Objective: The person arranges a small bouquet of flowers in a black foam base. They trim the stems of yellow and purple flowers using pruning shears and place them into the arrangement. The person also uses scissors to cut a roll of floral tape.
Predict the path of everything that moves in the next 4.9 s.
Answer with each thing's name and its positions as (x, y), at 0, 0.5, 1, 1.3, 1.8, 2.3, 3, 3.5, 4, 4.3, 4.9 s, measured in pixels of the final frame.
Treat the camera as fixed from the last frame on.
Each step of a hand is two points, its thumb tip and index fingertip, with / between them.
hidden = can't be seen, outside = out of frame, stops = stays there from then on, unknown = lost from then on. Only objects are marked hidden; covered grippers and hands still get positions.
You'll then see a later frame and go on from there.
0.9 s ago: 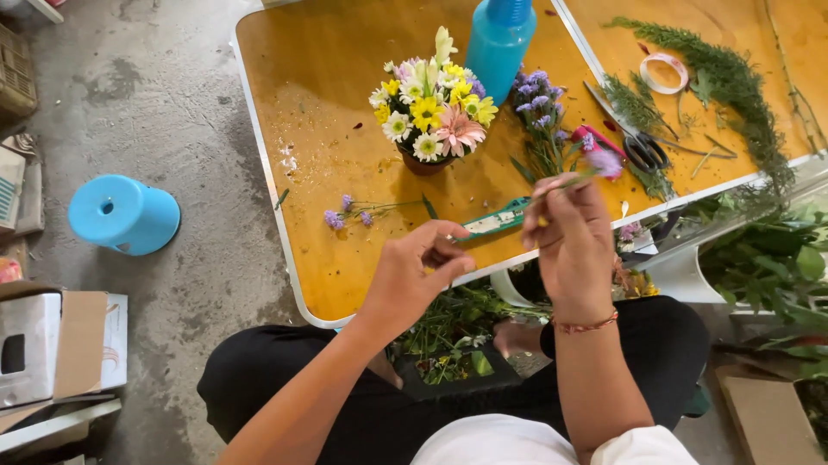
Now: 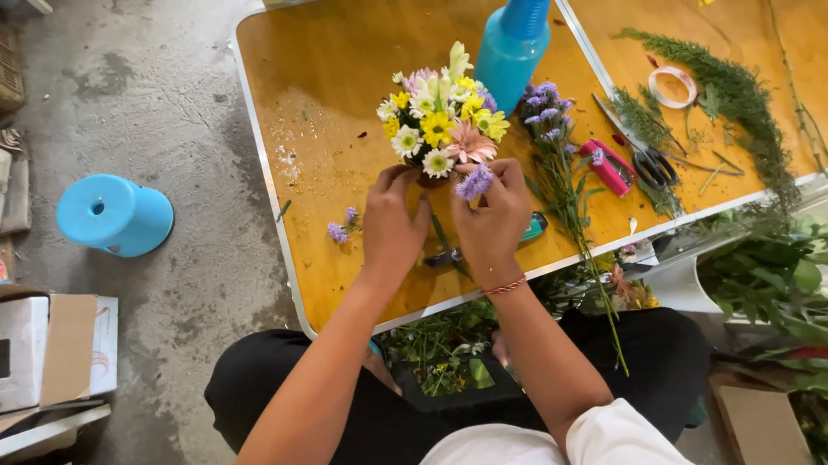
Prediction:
short purple flower sprig: (476, 185) (475, 186) (464, 172) (461, 173) (467, 168) (459, 167) (466, 163) (463, 159) (463, 150) (465, 156) (523, 214)
left hand: (424, 193)/(418, 171) (422, 195)/(419, 179) (436, 202)/(439, 175) (433, 205)/(437, 184) (425, 202)/(434, 184) (426, 208)/(433, 188) (432, 208)/(433, 185) (431, 211)/(431, 185) (432, 213)/(430, 187) (429, 212)/(429, 189) (457, 244)/(460, 230)
right hand: (461, 175)/(460, 169) (457, 175)/(458, 169) (457, 176)/(469, 178) (452, 176)/(465, 180) (461, 170)/(466, 186) (445, 168)/(461, 179) (446, 166)/(467, 176) (451, 165)/(467, 182) (450, 162)/(466, 171) (449, 167)/(466, 169) (486, 221)/(490, 219)

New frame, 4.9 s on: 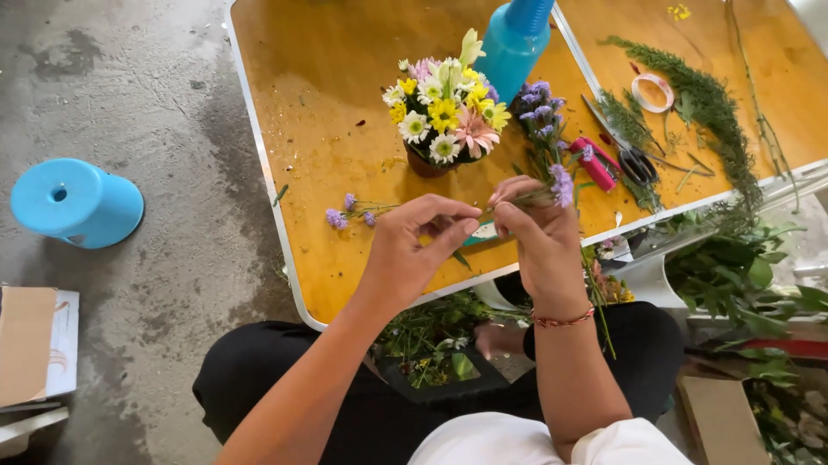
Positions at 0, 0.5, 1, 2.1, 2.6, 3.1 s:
short purple flower sprig: (541, 195) (521, 216) (431, 356) hidden hidden hidden
long leafy purple flower stem: (549, 161) (549, 161) (560, 180) (446, 242) (441, 206) (445, 201)
green-handled cutter: (483, 232) (483, 232) (483, 232) (483, 232) (479, 236) (504, 245)
left hand: (473, 225)/(475, 212) (474, 263)/(477, 243) (444, 234)/(445, 230) (388, 218)/(373, 205) (392, 212)/(381, 201) (390, 209)/(377, 186)
right hand: (498, 205)/(501, 203) (479, 249)/(483, 242) (566, 229)/(573, 227) (538, 268)/(531, 258) (500, 241)/(486, 231) (496, 256)/(481, 235)

